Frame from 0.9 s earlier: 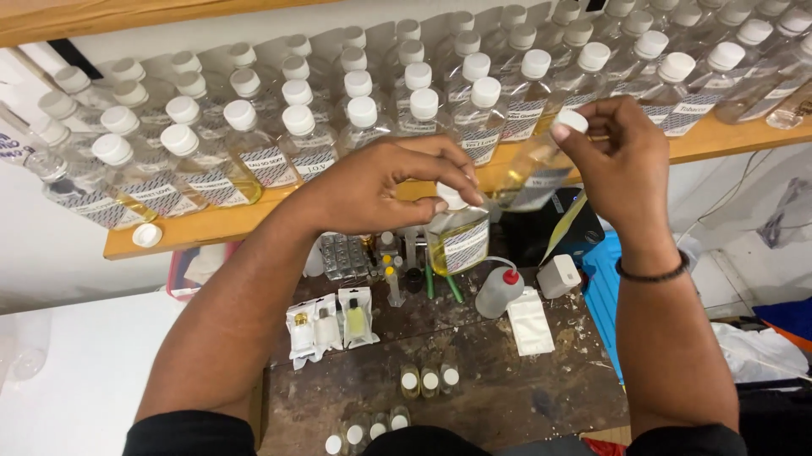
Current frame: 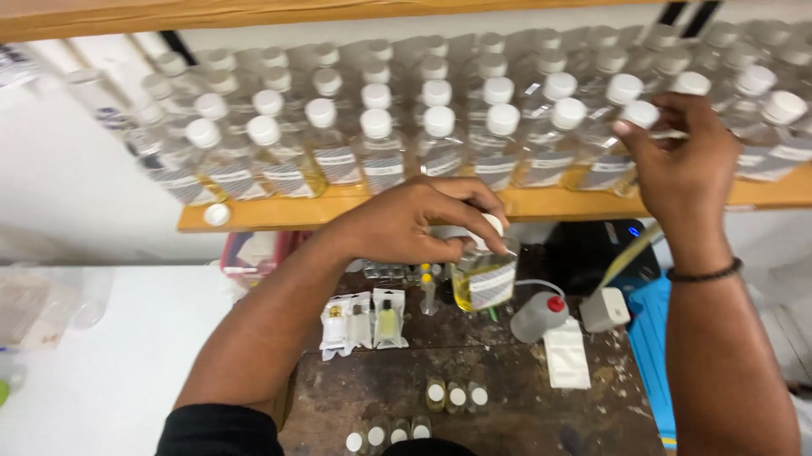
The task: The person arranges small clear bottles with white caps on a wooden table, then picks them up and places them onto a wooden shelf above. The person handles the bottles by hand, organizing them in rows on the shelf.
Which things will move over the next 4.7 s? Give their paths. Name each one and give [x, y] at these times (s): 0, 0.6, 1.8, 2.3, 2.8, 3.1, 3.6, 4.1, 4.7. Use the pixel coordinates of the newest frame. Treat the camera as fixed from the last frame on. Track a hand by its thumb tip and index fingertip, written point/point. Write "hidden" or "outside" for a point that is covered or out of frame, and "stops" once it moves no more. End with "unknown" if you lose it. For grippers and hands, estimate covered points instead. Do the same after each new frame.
clear white-capped perfume bottle (Magic label): [483, 271] [477, 266] [690, 151] [675, 153] stops
clear white-capped perfume bottle (Nagita Slavina label): [435, 395] [435, 395] [435, 395] [435, 395] [435, 395] [435, 395] [431, 373] [444, 280] [518, 250]
clear white-capped perfume bottle with patterned label: [457, 398] [457, 398] [457, 398] [457, 398] [457, 398] [457, 398] [455, 373] [492, 305] [582, 279]
left hand: [464, 245]/[501, 250] [459, 247]/[491, 260] [736, 136]/[766, 110] [709, 126]/[737, 97] [557, 270]/[563, 267] [426, 368]/[437, 351] [428, 377]/[438, 359] [442, 268]/[460, 233] [521, 230]/[540, 204]
right hand: [616, 126]/[653, 103] [484, 290]/[494, 242] [715, 184]/[747, 154] [689, 188]/[716, 156] [614, 253]/[622, 242] [464, 366]/[455, 350] [454, 375]/[451, 361] [501, 292]/[512, 268] [591, 251]/[611, 223]

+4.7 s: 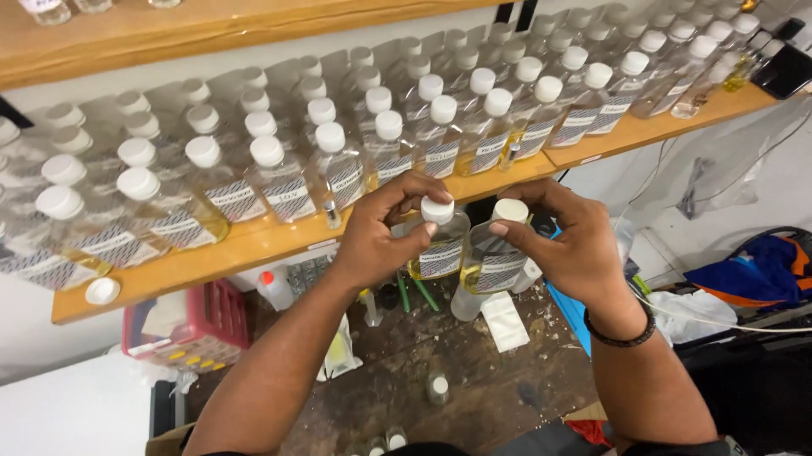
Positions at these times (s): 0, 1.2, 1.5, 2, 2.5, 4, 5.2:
clear white-capped perfume bottle (Nagita Slavina label): [438, 243] [593, 158] [638, 140] [670, 114] [674, 106] hidden hidden
clear white-capped perfume bottle with patterned label: [496, 253] [663, 96] [679, 88] [698, 69] [710, 68] hidden hidden
left hand: [435, 225]/[444, 197] [617, 146]/[617, 103] [675, 120]/[673, 85] [696, 96]/[704, 58] [693, 94]/[706, 56] unknown
right hand: [496, 227]/[505, 200] [673, 71]/[688, 50] [678, 69]/[690, 50] [685, 66]/[695, 45] [717, 71]/[735, 48] unknown

